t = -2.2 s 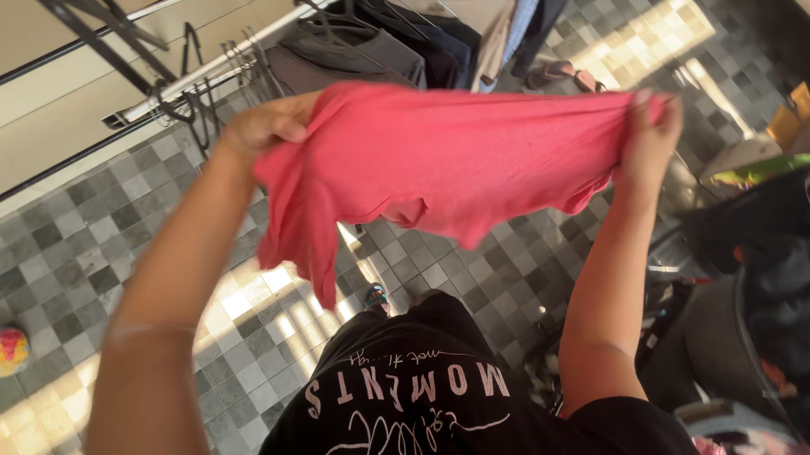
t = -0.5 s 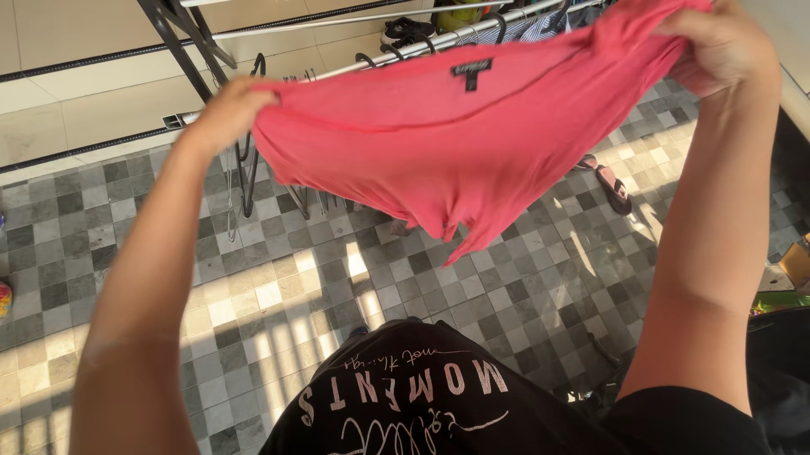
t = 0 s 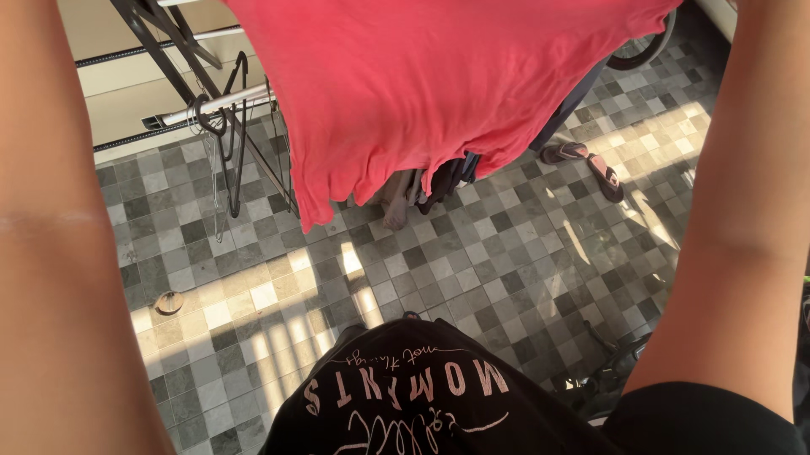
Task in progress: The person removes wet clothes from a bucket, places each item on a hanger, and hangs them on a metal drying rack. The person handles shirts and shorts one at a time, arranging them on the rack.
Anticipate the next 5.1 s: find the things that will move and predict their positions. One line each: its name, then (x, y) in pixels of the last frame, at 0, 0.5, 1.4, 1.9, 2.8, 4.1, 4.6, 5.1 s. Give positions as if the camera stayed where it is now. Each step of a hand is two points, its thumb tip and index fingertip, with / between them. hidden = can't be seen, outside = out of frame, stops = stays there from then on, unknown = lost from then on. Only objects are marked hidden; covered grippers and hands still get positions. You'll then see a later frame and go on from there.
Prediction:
coral red T-shirt: (437, 82) (401, 94) (348, 240) (295, 311) (337, 242) (393, 199) (382, 215) (385, 191)
dark gray plastic hanger: (234, 133) (234, 133) (234, 133) outside (345, 125) (488, 179) (463, 168) (472, 155)
left hand: (304, 17)/outside (301, 93)/(305, 88) (391, 270)/(391, 283) (377, 278)/(381, 282) (396, 249)/(374, 263) (427, 172)/(432, 162) (417, 172)/(408, 157) (411, 151)/(400, 148)

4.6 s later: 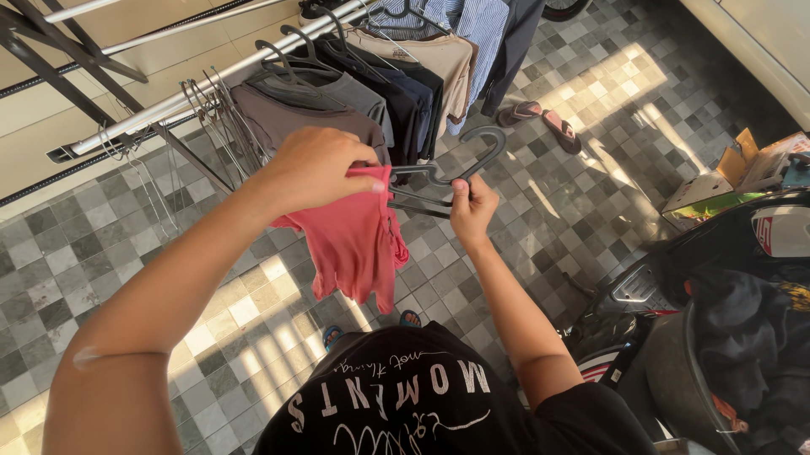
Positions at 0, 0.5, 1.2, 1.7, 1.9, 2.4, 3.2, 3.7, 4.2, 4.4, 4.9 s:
coral red T-shirt: (349, 240) (345, 219) (323, 233) (382, 248) (385, 242) (384, 232) (414, 234) (388, 230) (382, 224) (388, 217) (418, 224)
dark gray plastic hanger: (424, 185) (430, 173) (365, 140) (389, 181) (391, 184) (393, 185) (416, 176) (403, 158) (400, 155) (389, 140) (357, 153)
bunch of wire hangers: (228, 133) (228, 133) (228, 133) (228, 133) (228, 133) (228, 133) (228, 133) (228, 133) (228, 133) (228, 133) (254, 151)
left hand: (377, 188)/(364, 172) (365, 169)/(353, 166) (276, 166)/(265, 168) (327, 205)/(320, 199) (339, 207)/(333, 204) (336, 208)/(335, 197) (346, 193)/(335, 195) (326, 178)/(320, 184) (316, 167)/(314, 170) (297, 150)/(294, 119) (261, 146)/(275, 126)
right hand: (457, 178)/(456, 188) (507, 187)/(501, 186) (466, 187)/(465, 186) (467, 150)/(479, 154) (437, 157)/(447, 157) (436, 176)/(445, 167) (477, 172)/(486, 167) (527, 180)/(518, 178) (469, 166)/(475, 157) (469, 153)/(473, 149) (412, 162)/(417, 159)

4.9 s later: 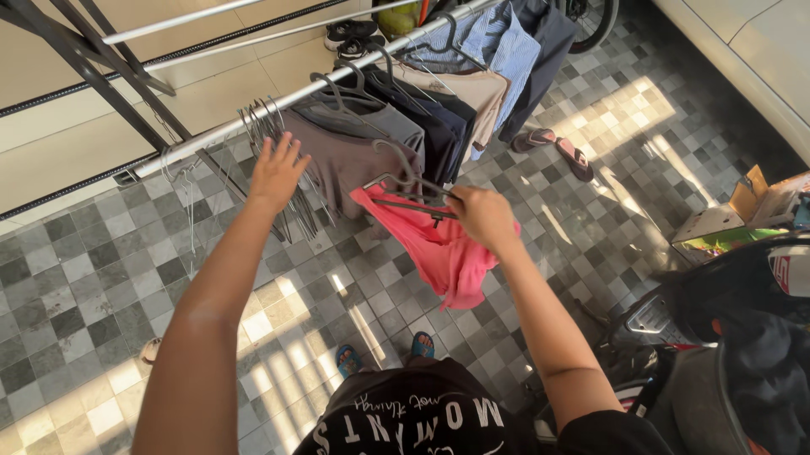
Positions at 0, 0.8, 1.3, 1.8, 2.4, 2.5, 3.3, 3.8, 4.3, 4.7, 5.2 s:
coral red T-shirt: (440, 253) (344, 186) (348, 190) (355, 194) (342, 193) (335, 191) (332, 182) stops
dark gray plastic hanger: (408, 197) (338, 132) (341, 132) (338, 136) (337, 130) (334, 125) (324, 125) stops
bunch of wire hangers: (285, 177) (272, 184) (251, 187) (251, 183) (245, 169) (241, 162) hidden hidden hidden hidden hidden
left hand: (291, 171)/(306, 153) (280, 197)/(289, 186) (267, 210)/(285, 184) (281, 219)/(283, 186) (289, 220)/(279, 194) (290, 220)/(279, 193) (388, 364)/(395, 349) outside/(642, 438) outside outside outside
right hand: (449, 200)/(454, 197) (367, 151)/(371, 153) (374, 147)/(378, 148) (382, 142)/(383, 147) (374, 142)/(377, 138) (375, 142)/(374, 129) (502, 337)/(499, 331) outside outside outside outside

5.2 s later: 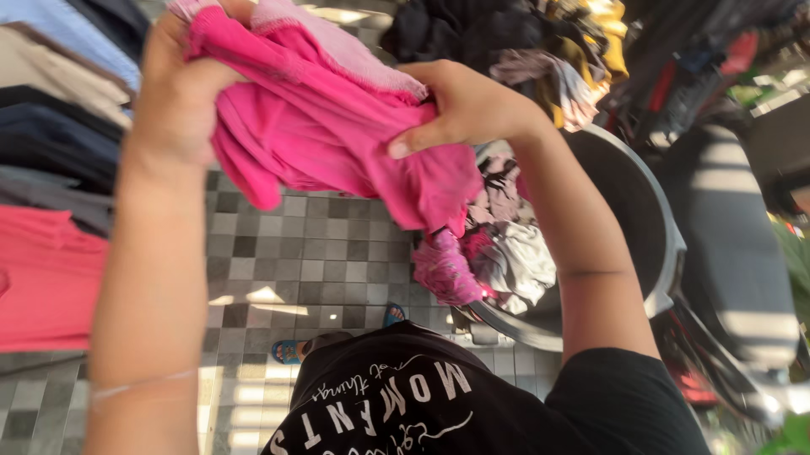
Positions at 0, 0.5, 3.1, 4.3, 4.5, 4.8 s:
hot pink V-neck shirt: (335, 126) (204, 158) outside (188, 379) (181, 369) (163, 363)
silver wire hanger: hidden hidden hidden (9, 419) (9, 419) outside
left hand: (258, 64)/(257, 43) outside outside (202, 296)/(190, 295) (199, 306)/(193, 303) (200, 303)/(190, 301)
right hand: (390, 147)/(375, 91) outside outside outside outside outside

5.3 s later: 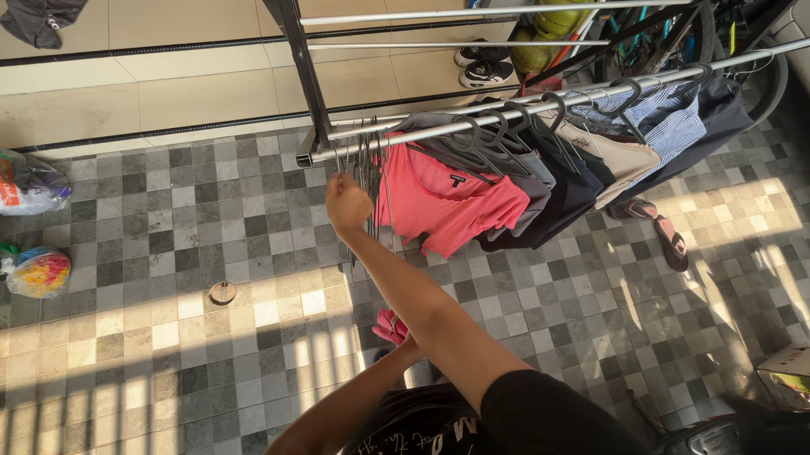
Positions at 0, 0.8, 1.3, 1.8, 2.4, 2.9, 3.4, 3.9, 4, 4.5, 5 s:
hot pink V-neck shirt: (391, 327) (418, 326) (466, 308) (502, 269) (504, 290) (507, 314) (487, 300) (476, 309) (476, 311) (469, 279) (486, 308)
silver wire hanger: (344, 209) (343, 239) (638, 294) (668, 284) (664, 298) (667, 297) (602, 298) (602, 279) (606, 274) (603, 278) (552, 239)
left hand: (459, 342)/(454, 326) (463, 345)/(454, 339) (490, 275)/(477, 262) (544, 231)/(519, 218) (547, 237)/(516, 232) (553, 262)/(511, 255) (565, 264)/(508, 238) (547, 246)/(520, 243) (550, 242)/(527, 239) (532, 238)/(507, 234) (476, 229)/(468, 226)
right hand: (335, 175)/(336, 184) (412, 254)/(400, 251) (736, 287)/(706, 284) outside/(793, 308) outside/(801, 305) outside/(796, 285) (654, 272)/(622, 270) (594, 304)/(588, 303) (523, 293)/(520, 292) (477, 317)/(475, 301) (594, 308)/(613, 309)

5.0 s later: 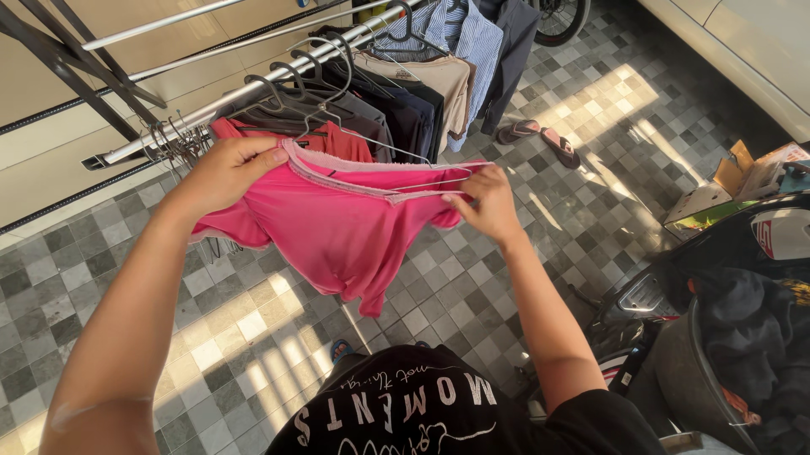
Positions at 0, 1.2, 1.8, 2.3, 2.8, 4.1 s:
hot pink V-neck shirt: (344, 227) (371, 234) (398, 207) (379, 206) (359, 209) (343, 212)
silver wire hanger: (354, 142) (382, 161) (434, 129) (399, 128) (359, 139) (296, 152)
bunch of wire hangers: (186, 154) (186, 154) (186, 154) (186, 154) (186, 154) (211, 188)
left hand: (285, 155)/(288, 159) (321, 182)/(308, 181) (280, 186)/(272, 180) (354, 137)/(348, 151) (317, 146)/(310, 162) (240, 226)/(213, 219)
right hand: (445, 197)/(462, 193) (455, 170)/(448, 163) (512, 130)/(506, 128) (490, 152)/(507, 148) (474, 175)/(471, 173) (314, 156)/(317, 158)

